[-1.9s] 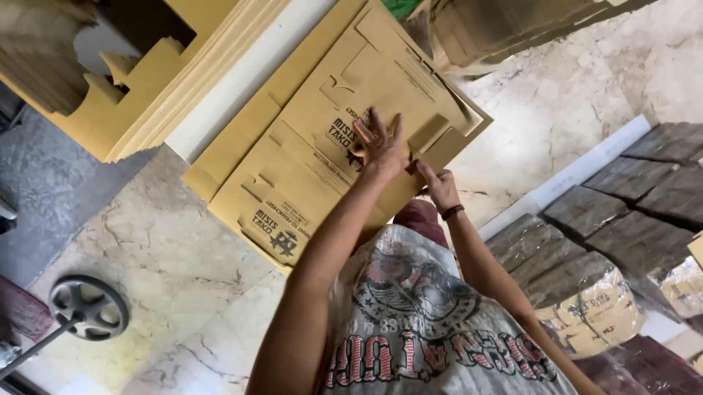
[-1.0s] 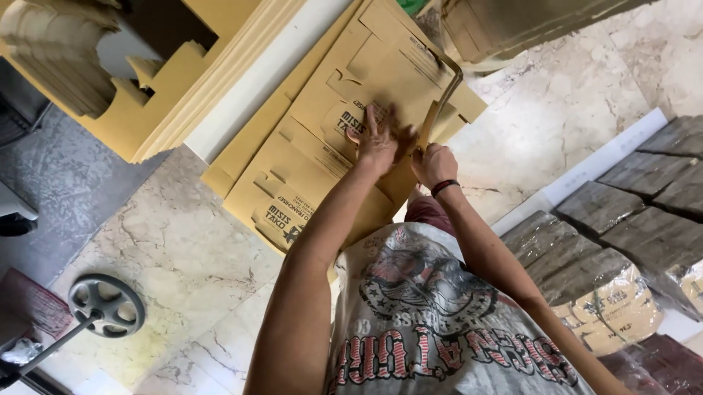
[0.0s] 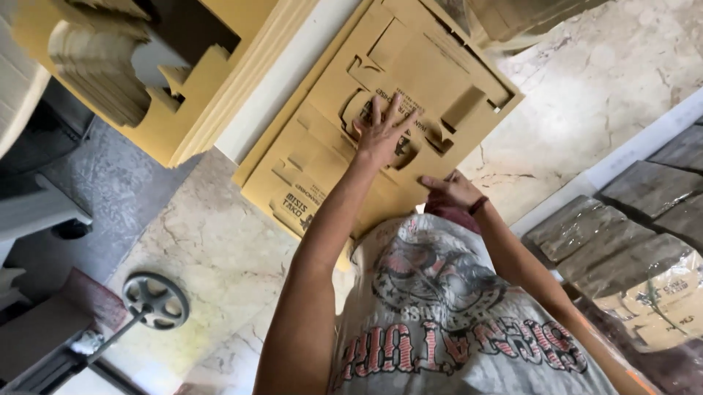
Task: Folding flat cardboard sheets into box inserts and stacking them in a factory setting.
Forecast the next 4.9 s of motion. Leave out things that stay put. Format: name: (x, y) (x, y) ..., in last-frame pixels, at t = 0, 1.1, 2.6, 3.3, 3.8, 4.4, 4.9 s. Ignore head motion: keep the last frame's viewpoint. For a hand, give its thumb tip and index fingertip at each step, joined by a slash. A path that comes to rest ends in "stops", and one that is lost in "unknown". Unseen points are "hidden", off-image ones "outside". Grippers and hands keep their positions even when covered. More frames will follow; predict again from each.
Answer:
die-cut cardboard sheet frames: (343, 143) (356, 141) (353, 162) (350, 157) (351, 166) (349, 148) (344, 132)
bunch of printed box blanks: (417, 88) (428, 85) (418, 102) (447, 92) (449, 106) (675, 54) (650, 167)
left hand: (386, 154)/(415, 114) (479, 146)/(463, 114) (487, 152)/(460, 130) (494, 154)/(470, 128) (500, 154)/(498, 108) (516, 122)/(494, 84) outside
right hand: (422, 184)/(422, 185) (551, 73)/(515, 87) (498, 114)/(499, 108) (536, 117)/(539, 107) (518, 109)/(536, 117) outside outside

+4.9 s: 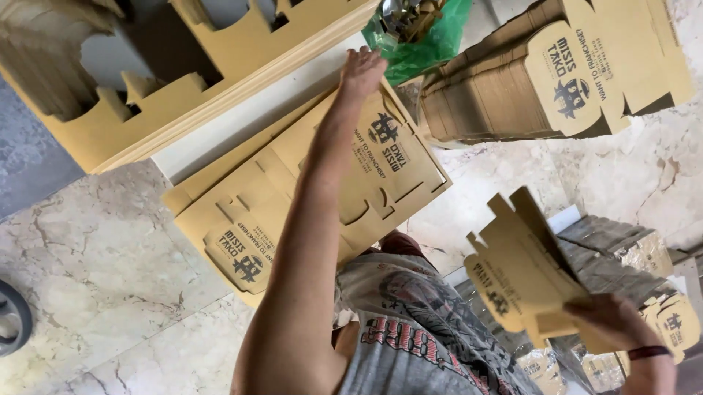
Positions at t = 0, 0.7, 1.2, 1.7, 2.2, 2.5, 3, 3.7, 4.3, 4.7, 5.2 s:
die-cut cardboard sheet frames: (297, 181) (362, 221) stops
bunch of printed box blanks: (527, 269) (501, 285) (531, 266) (417, 299) outside outside outside outside stops
single printed box blank: hidden hidden hidden hidden hidden hidden (633, 40) (611, 49) (684, 59) (618, 102) (588, 122)
left hand: (368, 80)/(370, 80) (349, 83)/(391, 37) (455, 196)/(457, 121) (354, 160)/(335, 131) (416, 132)/(417, 112) (587, 21)/outside outside outside outside (581, 42)/(584, 24) (570, 45)/(563, 35)
right hand: (566, 310)/(563, 308) (515, 320)/(514, 320) (552, 290)/(552, 283) (457, 194)/(478, 188) (565, 169)/(576, 146) outside (614, 120)/(647, 102) (649, 78)/(634, 94) outside outside (690, 128)/(699, 117)

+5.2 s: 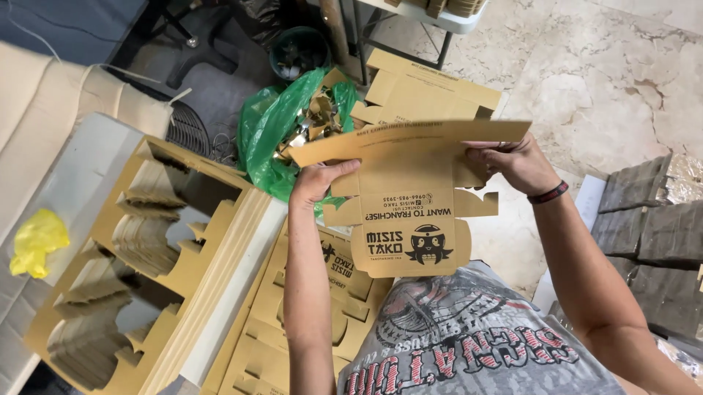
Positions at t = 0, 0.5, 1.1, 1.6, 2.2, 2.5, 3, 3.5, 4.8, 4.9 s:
bunch of printed box blanks: (423, 99) (423, 99) (423, 99) (450, 85) (441, 100) (458, 73) (442, 149) (405, 178) (431, 111) (428, 106)
single printed box blank: (409, 189) (389, 193) (511, 117) (626, 111) (600, 115) (625, 99) (442, 92) (418, 119) hidden hidden
left hand: (354, 160)/(352, 153) (336, 180)/(332, 167) (385, 123)/(365, 91) (399, 75)/(403, 48) (415, 89)/(431, 73) (431, 81)/(441, 65) (385, 171)/(407, 166) (363, 192)/(386, 177) (441, 81)/(447, 41) (409, 65)/(423, 22)
right hand: (475, 150)/(470, 141) (449, 182)/(452, 170) (553, 152)/(556, 168) (665, 160)/(660, 157) (643, 154)/(636, 154) (661, 139)/(665, 143) (484, 107)/(485, 108) (449, 124)/(459, 128) (511, 107)/(519, 95) (497, 124)/(509, 91)

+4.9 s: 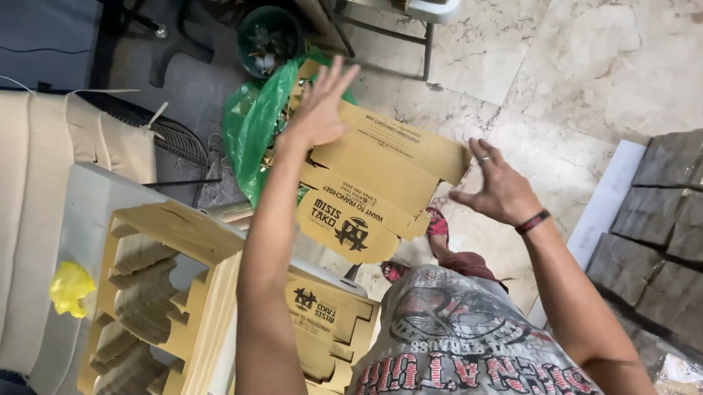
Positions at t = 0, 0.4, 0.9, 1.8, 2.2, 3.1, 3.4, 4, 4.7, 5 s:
die-cut cardboard sheet frames: (313, 371) (313, 371) (313, 371) (288, 368) (292, 372) (299, 381) (294, 382) (293, 389) (305, 378) (302, 383)
bunch of printed box blanks: (373, 176) (371, 175) (364, 170) (316, 289) stops
left hand: (348, 125)/(357, 68) (312, 120)/(328, 103) (304, 116)/(323, 93) outside outside (336, 366)/(294, 368) (332, 366)/(292, 373) outside/(303, 374) outside/(311, 387) outside/(311, 383)
right hand: (452, 198)/(473, 144) (456, 173)/(450, 136) (449, 164)/(456, 149) (363, 329)/(374, 325) (344, 367)/(350, 369) outside/(341, 375) (334, 379)/(341, 365) outside outside outside

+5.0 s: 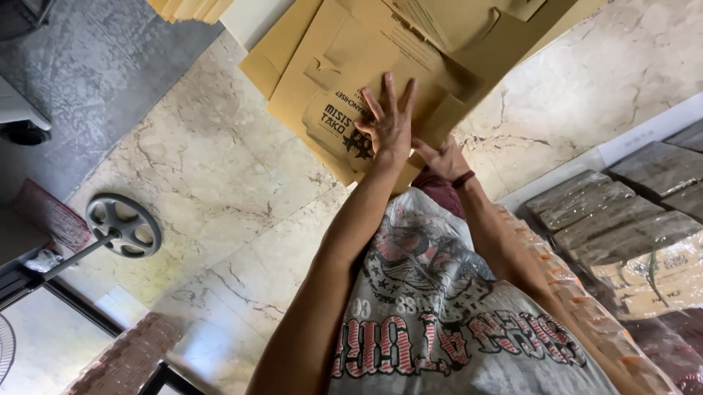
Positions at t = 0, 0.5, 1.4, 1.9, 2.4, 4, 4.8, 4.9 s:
die-cut cardboard sheet frames: (442, 49) (426, 39) (417, 31) (423, 31) (448, 25) outside outside outside
left hand: (405, 142)/(411, 80) (395, 120)/(427, 93) (416, 178)/(396, 140) (358, 152)/(341, 163) (346, 159)/(340, 159) outside outside outside
right hand: (411, 142)/(430, 160) (416, 140)/(407, 129) (539, 50)/(536, 66) outside outside unknown

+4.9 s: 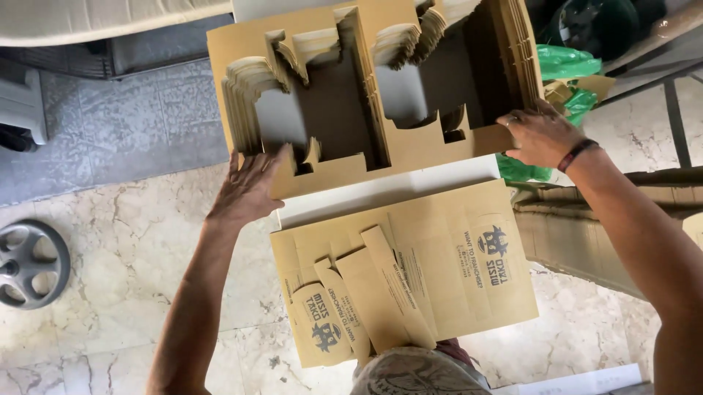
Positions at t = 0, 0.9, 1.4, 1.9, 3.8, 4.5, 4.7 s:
die-cut cardboard sheet frames: (371, 93) (373, 137) (373, 163) stops
bunch of printed box blanks: (360, 302) (358, 302) (378, 312) (620, 296) hidden hidden hidden
flat printed cardboard sheets: (417, 272) (417, 272) (417, 272) (417, 272) (402, 260) (402, 261) (404, 256)
left hand: (283, 210)/(283, 146) (341, 342)/(301, 333) (334, 357)/(322, 336) (538, 341)/(509, 295) (328, 308)/(306, 293) (284, 303)/(283, 293) (284, 290)/(273, 279)
right hand: (507, 157)/(500, 119) (411, 329)/(413, 300) (433, 308)/(434, 299) outside (584, 291)/(599, 279) (522, 291)/(522, 290) (524, 291)/(523, 289)

